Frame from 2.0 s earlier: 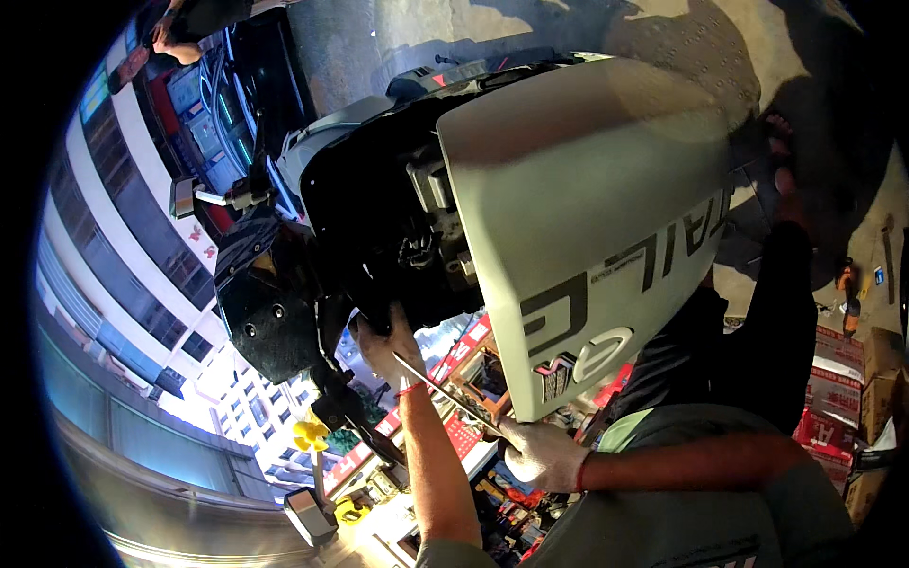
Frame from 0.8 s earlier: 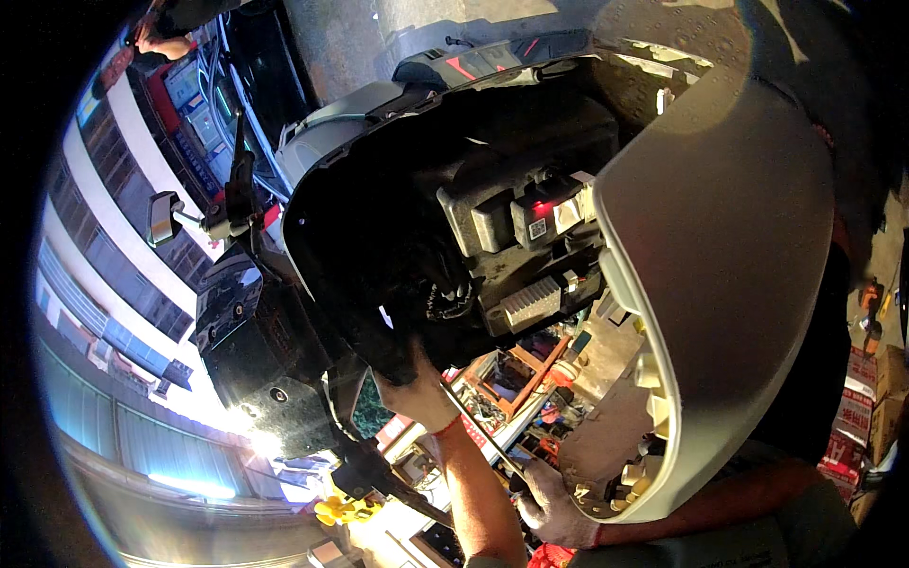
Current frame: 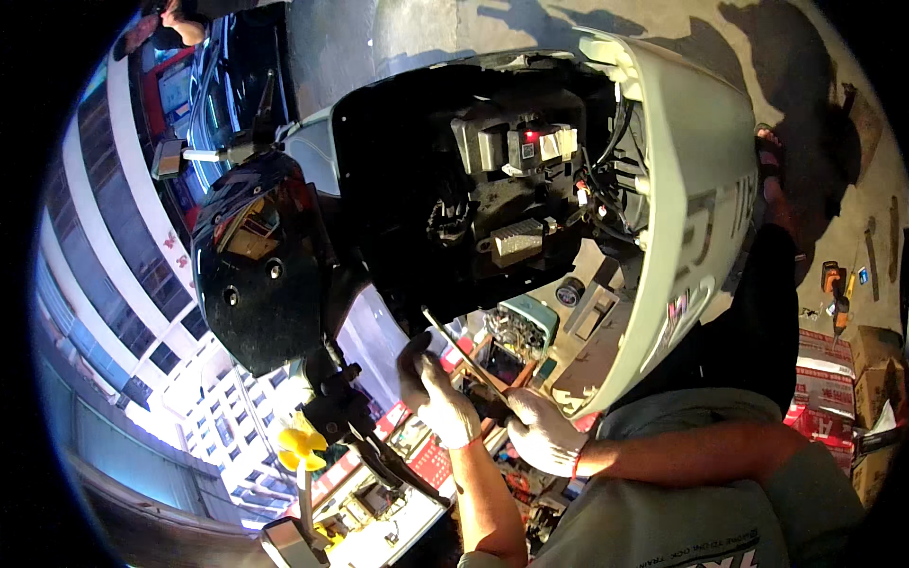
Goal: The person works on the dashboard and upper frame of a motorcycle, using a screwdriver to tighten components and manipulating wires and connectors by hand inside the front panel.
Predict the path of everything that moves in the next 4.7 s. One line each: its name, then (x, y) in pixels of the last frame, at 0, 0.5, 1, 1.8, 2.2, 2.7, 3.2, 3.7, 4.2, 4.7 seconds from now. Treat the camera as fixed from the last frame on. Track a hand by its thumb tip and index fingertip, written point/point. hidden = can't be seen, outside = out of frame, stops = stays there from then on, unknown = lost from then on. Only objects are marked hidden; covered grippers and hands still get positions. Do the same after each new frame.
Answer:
long screwdriver with red and black handle: (480, 373) (453, 393) (406, 394) (394, 345) (392, 342) stops
black plastic inner fairing panel: (398, 206) (398, 206) (398, 206) (392, 210) (393, 212) (393, 215) (401, 229) (402, 226) (398, 228) (399, 220)
left hand: (420, 358)/(420, 343) (425, 374)/(446, 388) (401, 351)/(376, 333) (404, 310)/(395, 286) (405, 309)/(402, 283) (410, 311)/(406, 283) stops
right hand: (513, 417)/(502, 406) (502, 423)/(493, 411) (465, 366)/(462, 348) (390, 243)/(385, 226) (378, 227)/(369, 222) (385, 225)/(372, 228) (395, 250)/(382, 241) (400, 261)/(386, 243) (396, 265)/(382, 255) (393, 259)/(383, 241)

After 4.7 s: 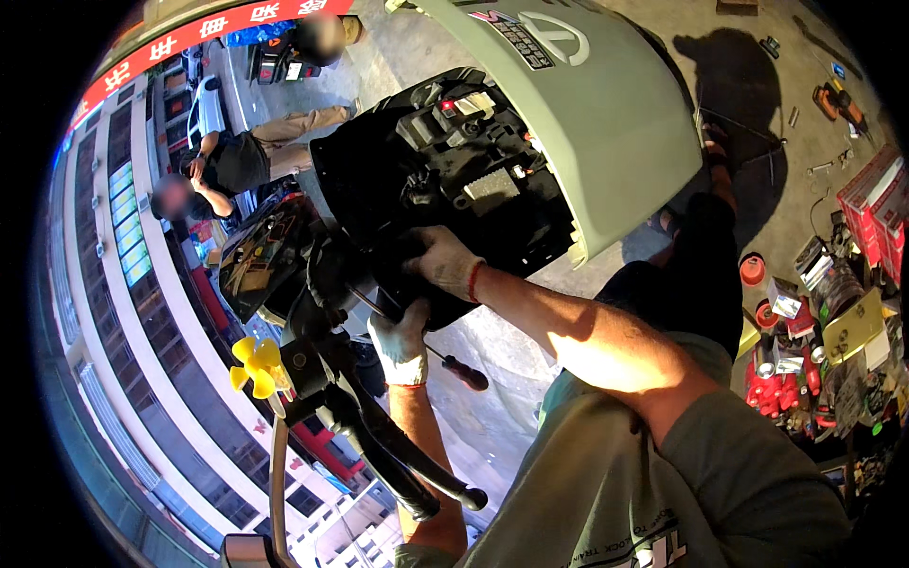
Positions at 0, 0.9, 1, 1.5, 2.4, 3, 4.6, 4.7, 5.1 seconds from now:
long screwdriver with red and black handle: (420, 344) (414, 342) (414, 342) (409, 337) (399, 330) (394, 312) (383, 321) stops
black plastic inner fairing panel: (376, 199) (374, 200) (372, 202) (372, 198) (373, 199) (375, 204) (360, 219) stops
left hand: (419, 303)/(419, 284) (423, 304)/(416, 279) (422, 304)/(414, 279) (425, 302)/(415, 280) (412, 292)/(392, 266) (405, 262)/(381, 255) (385, 286)/(375, 277) stops
right hand: (400, 266)/(388, 254) (400, 267)/(392, 254) (401, 267)/(395, 252) (401, 264)/(392, 251) (401, 265)/(389, 252) (427, 322)/(419, 295) (396, 273)/(386, 269) (396, 273)/(386, 268) (403, 278)/(394, 263)

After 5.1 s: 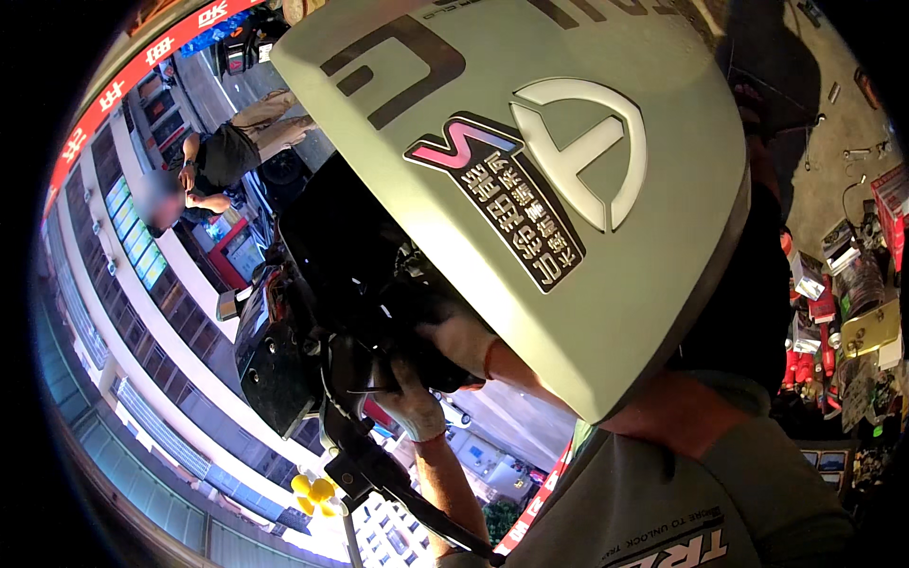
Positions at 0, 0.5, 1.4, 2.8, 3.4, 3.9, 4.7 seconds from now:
long screwdriver with red and black handle: (409, 389) (427, 389) (436, 388) (439, 391) (441, 392) (440, 396) (437, 385)
black plastic inner fairing panel: (355, 277) (358, 275) (371, 267) (365, 265) (365, 268) (367, 278) (369, 274)
left hand: (394, 357)/(392, 338) (422, 359)/(403, 340) (434, 358)/(420, 333) (430, 360)/(415, 339) (430, 363)/(413, 337) (424, 367)/(407, 340) (426, 356)/(409, 332)
right hand: (414, 333)/(402, 311) (413, 330)/(400, 309) (415, 317)/(395, 299) (408, 307)/(398, 295) (411, 312)/(394, 297) (432, 325)/(407, 310) (410, 320)/(397, 316)

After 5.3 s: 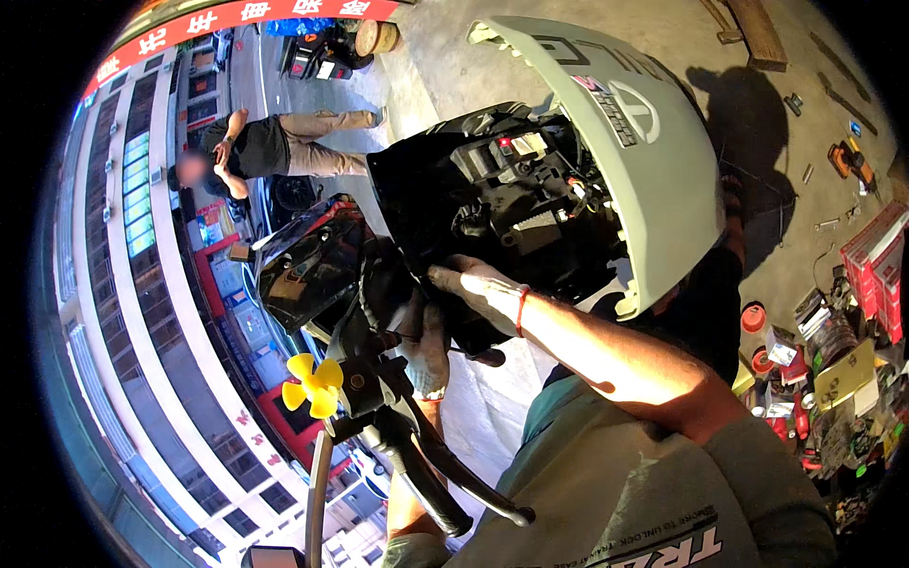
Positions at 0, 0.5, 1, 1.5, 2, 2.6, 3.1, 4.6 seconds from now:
long screwdriver with red and black handle: (447, 348) (450, 342) (433, 348) (420, 347) (418, 348) (442, 344) (440, 361) (450, 372)
black plastic inner fairing panel: (426, 220) (425, 211) (420, 228) (410, 233) (403, 240) (414, 236) stops
left hand: (428, 306)/(426, 287) (439, 295)/(423, 280) (433, 301)/(423, 288) (427, 305)/(413, 291) (425, 308)/(414, 296) (427, 301)/(414, 282) (399, 316)/(406, 309) (452, 335)/(434, 305)
right hand: (425, 271)/(422, 269) (432, 271)/(422, 266) (456, 318)/(437, 295) (449, 301)/(434, 280) (446, 308)/(429, 290) (441, 303)/(423, 289) (448, 288)/(432, 278) (447, 276)/(432, 260)

